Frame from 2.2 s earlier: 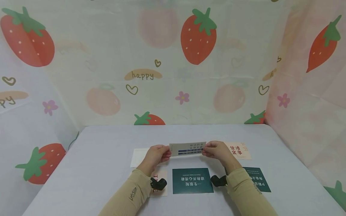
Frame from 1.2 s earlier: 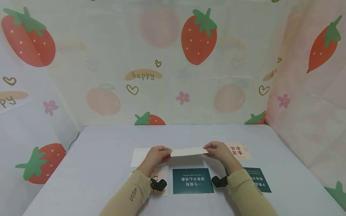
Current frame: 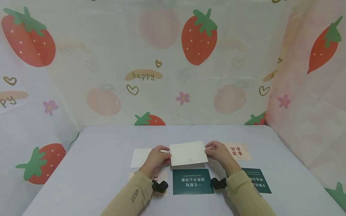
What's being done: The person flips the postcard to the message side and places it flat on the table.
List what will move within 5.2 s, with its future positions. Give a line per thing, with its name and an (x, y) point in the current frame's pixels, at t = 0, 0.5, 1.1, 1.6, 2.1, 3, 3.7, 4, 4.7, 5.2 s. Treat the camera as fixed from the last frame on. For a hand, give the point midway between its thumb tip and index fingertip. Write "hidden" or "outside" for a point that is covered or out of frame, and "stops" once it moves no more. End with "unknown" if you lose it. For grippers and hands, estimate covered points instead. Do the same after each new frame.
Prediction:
left hand: (169, 149) (168, 149) (168, 150) (167, 149) (167, 149) (167, 149) (169, 148) (169, 148) (172, 144) (181, 143)
right hand: (201, 146) (200, 147) (200, 148) (200, 148) (199, 149) (198, 149) (200, 149) (200, 149) (207, 142) (221, 139)

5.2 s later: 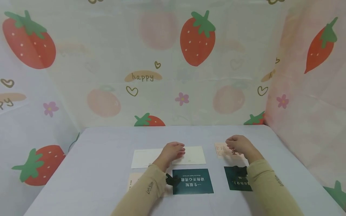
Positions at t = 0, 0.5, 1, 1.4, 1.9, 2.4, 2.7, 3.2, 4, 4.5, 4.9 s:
pink postcard with red Chinese characters: (232, 151) (232, 151) (232, 150) (232, 151) (230, 150) (226, 151) stops
left hand: (181, 143) (192, 145) (199, 148) (203, 149) (206, 150) stops
right hand: (221, 139) (232, 142) (237, 145) (237, 147) (235, 148) (232, 146) (232, 146) (234, 144) (234, 148) stops

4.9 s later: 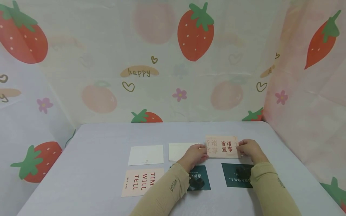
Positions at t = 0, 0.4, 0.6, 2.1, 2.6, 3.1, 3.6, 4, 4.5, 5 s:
pink postcard with red Chinese characters: (222, 147) (222, 146) (221, 145) (216, 144) (218, 142) (216, 143) (216, 145) (215, 145) (215, 144) (217, 143)
left hand: (203, 145) (203, 146) (202, 145) (196, 143) (196, 142) (195, 142) (195, 143) (195, 142) (195, 141) (197, 143)

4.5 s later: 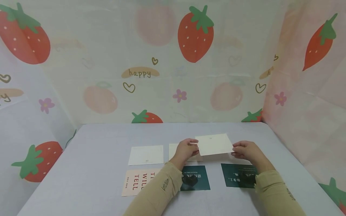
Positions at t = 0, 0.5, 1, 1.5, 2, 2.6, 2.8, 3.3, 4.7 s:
pink postcard with red Chinese characters: (214, 145) (217, 143) (219, 143) (221, 145) (221, 147) (222, 149) stops
left hand: (194, 141) (197, 143) (199, 147) stops
right hand: (226, 144) (228, 143) (230, 143) (232, 145) (233, 148) (233, 151) stops

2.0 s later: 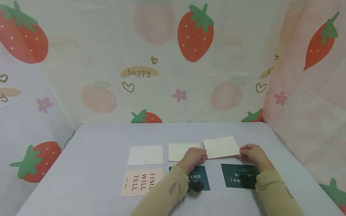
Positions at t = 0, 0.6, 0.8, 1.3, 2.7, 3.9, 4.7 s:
left hand: (202, 148) (202, 148) (202, 148) (203, 149) (201, 149) (210, 162) (214, 167)
right hand: (233, 148) (233, 151) (233, 151) (234, 152) (235, 150) (251, 160) (254, 164)

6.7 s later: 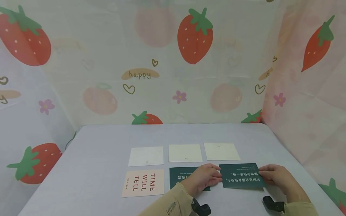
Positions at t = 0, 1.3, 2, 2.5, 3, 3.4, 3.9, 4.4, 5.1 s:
dark green postcard with white text: (241, 176) (241, 171) (238, 169) (238, 167) (238, 165) (238, 164) (238, 165) (238, 166) (237, 168)
right hand: (250, 168) (250, 163) (247, 162) stops

